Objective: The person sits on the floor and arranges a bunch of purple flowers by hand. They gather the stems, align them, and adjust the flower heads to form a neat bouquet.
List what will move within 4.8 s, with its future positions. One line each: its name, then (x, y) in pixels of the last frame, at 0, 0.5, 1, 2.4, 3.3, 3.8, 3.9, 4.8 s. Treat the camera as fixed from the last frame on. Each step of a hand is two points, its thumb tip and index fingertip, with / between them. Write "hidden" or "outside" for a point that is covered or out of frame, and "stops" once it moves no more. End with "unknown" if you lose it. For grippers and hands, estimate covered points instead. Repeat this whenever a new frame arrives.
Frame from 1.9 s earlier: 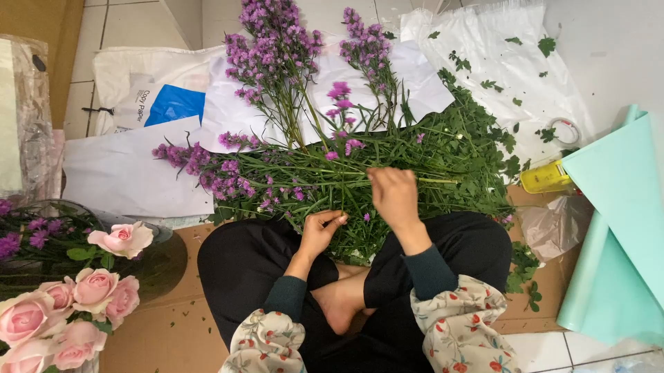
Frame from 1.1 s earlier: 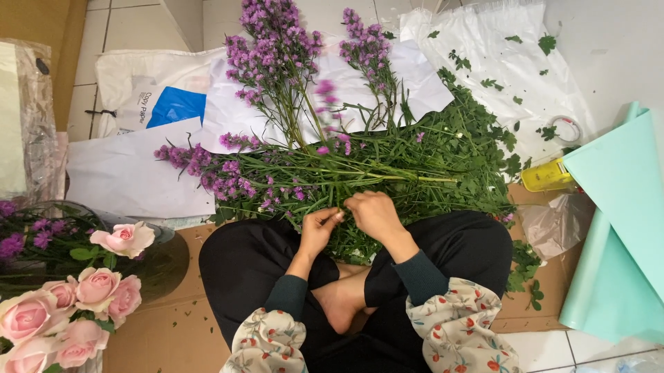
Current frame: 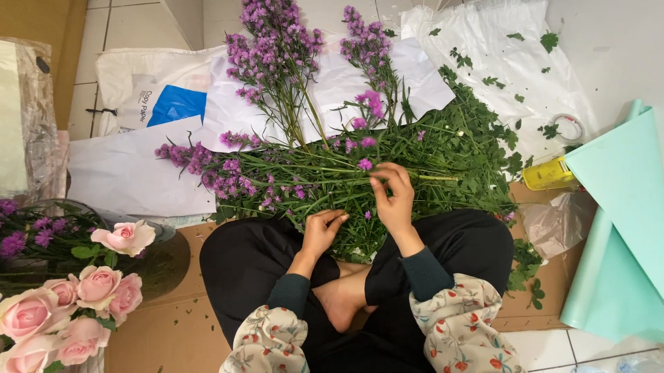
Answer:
small purple flower sprig: (358, 151) (358, 151) (335, 146) (348, 143) (327, 148) (369, 153) (369, 152) (357, 147)
right hand: (373, 176)/(370, 172) (373, 177)/(372, 169) (346, 199)/(341, 199) (369, 137)/(366, 129) (359, 167)/(356, 168) (362, 149)/(370, 129) (365, 144)/(380, 121) (359, 168)/(349, 165)

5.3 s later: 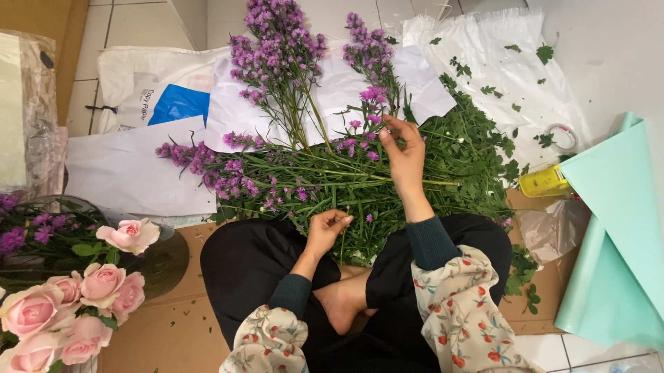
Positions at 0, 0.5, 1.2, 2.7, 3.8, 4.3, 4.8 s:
small purple flower sprig: (362, 148) (354, 150) (356, 154) (372, 154) (366, 151) (328, 148) (302, 149)
left hand: (350, 219)/(349, 220) (352, 220)/(352, 223) (356, 228)/(356, 229) (353, 223)/(350, 222) (350, 220)/(348, 220) (339, 210)/(339, 211) (329, 204)/(331, 205)
right hand: (380, 131)/(384, 117) (365, 161)/(360, 161) (372, 123)/(370, 118) (388, 121)/(406, 110) (367, 141)/(368, 146) (366, 207)/(358, 198) (340, 230)/(342, 224)

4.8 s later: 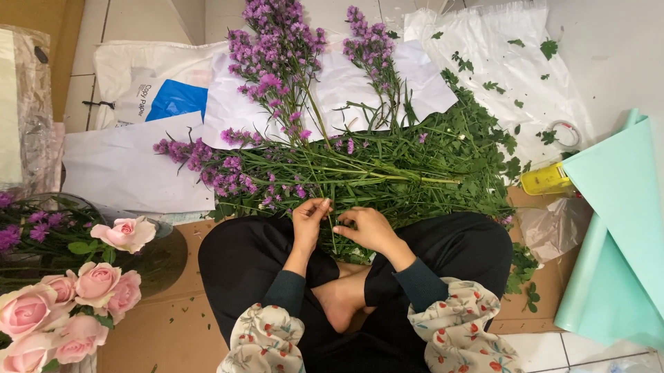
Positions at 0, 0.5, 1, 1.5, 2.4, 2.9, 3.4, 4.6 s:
small purple flower sprig: (301, 145) (309, 144) (296, 148) (284, 156) (385, 45) (382, 65) hidden hidden
large branched purple flower stem: (286, 169) (286, 169) (286, 169) (286, 169) (286, 169) (286, 169) (289, 168) (298, 102)
left hand: (328, 201)/(330, 202) (335, 204)/(333, 202) (308, 193)/(315, 191) (318, 196)/(322, 197) (329, 195)/(334, 190) (331, 197)/(335, 194) (324, 197)/(328, 197) (318, 203)/(321, 205)
right hand: (339, 227)/(341, 221) (337, 224)/(336, 222) (335, 229)/(334, 228) (336, 223)/(338, 220) (393, 90)/(395, 91) (357, 147)/(367, 147) (376, 179)/(376, 180) (362, 194)/(360, 192)

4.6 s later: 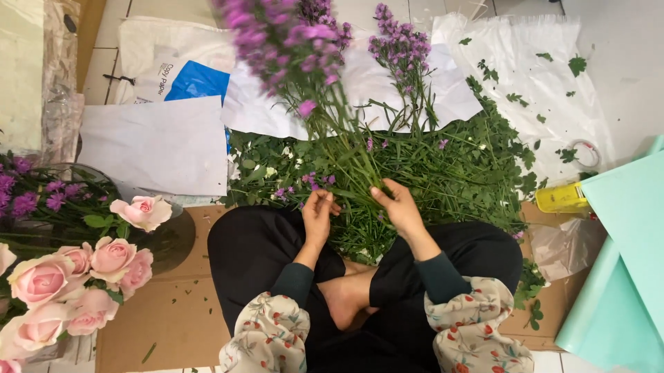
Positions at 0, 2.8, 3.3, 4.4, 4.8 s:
large branched purple flower stem: (320, 93) (364, 123) (362, 120) (380, 93) (371, 107)
left hand: (330, 196)/(332, 198) (351, 200)/(344, 178) (358, 195)/(358, 185) (345, 184)/(339, 169) (366, 197)/(359, 196)
right hand: (375, 191)/(372, 188) (617, 300)/(597, 343) (371, 229)/(372, 232) (378, 203)/(372, 193) (371, 201)/(369, 203)

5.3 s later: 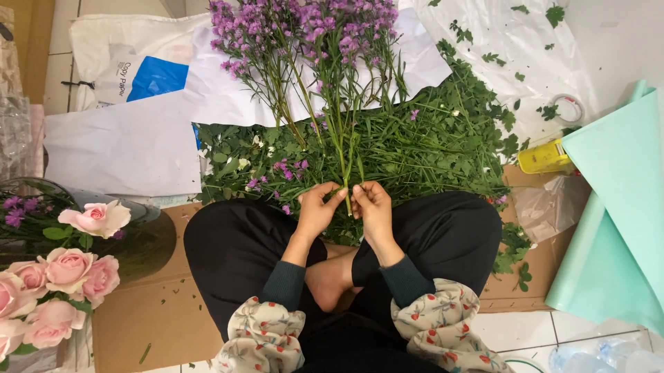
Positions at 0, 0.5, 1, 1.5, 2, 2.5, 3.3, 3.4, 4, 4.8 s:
large branched purple flower stem: (343, 91) (337, 89) (336, 91) (340, 96) (340, 99) (344, 93) (352, 84) (353, 83) (325, 81) (338, 84)
left hand: (342, 189)/(341, 198) (326, 180)/(332, 189) (330, 189)/(331, 195) (341, 194)/(339, 206) (341, 201)/(341, 207) (317, 193)/(313, 175) (339, 161)/(335, 184) (334, 168)/(330, 189) (324, 168)/(319, 160) (302, 155)/(303, 150)
right hand: (357, 186)/(356, 191) (358, 189)/(359, 191) (354, 181)/(368, 173) (349, 185)/(353, 192) (364, 176)/(363, 174) (351, 161)/(354, 165) (351, 175)/(349, 176) (347, 178)/(347, 178) (342, 177)/(345, 177) (344, 182)/(342, 187)

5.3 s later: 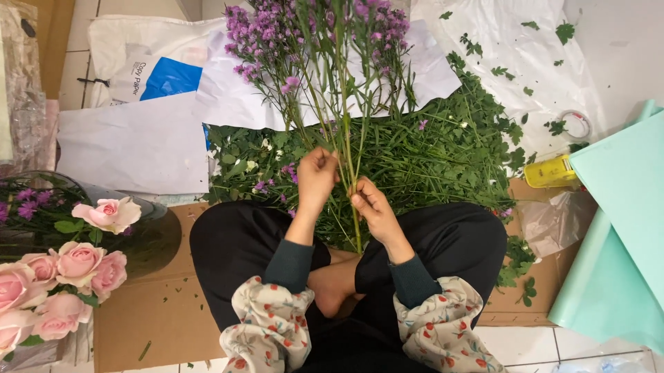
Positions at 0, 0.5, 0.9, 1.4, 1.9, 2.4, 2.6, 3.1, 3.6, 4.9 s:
large branched purple flower stem: (342, 93) (360, 100) (370, 95) (368, 94) (371, 94) (369, 92) (368, 94) (371, 95) (336, 94) (245, 100)
left hand: (334, 152)/(337, 164) (341, 189)/(339, 191) (306, 188)/(298, 165) (341, 205)/(357, 209) (331, 174)/(344, 183) (337, 196)/(346, 210) (331, 185)/(318, 162) (321, 166)/(311, 153) (334, 169)/(334, 158) (291, 160)/(285, 149)
right hand: (353, 195)/(351, 202) (363, 189)/(359, 195) (371, 183)/(366, 189) (373, 186)/(368, 193) (371, 184)/(367, 191) (367, 183)/(367, 191) (362, 183)/(363, 191) (354, 184)/(359, 188) (331, 195)/(338, 184) (416, 123)/(405, 131)

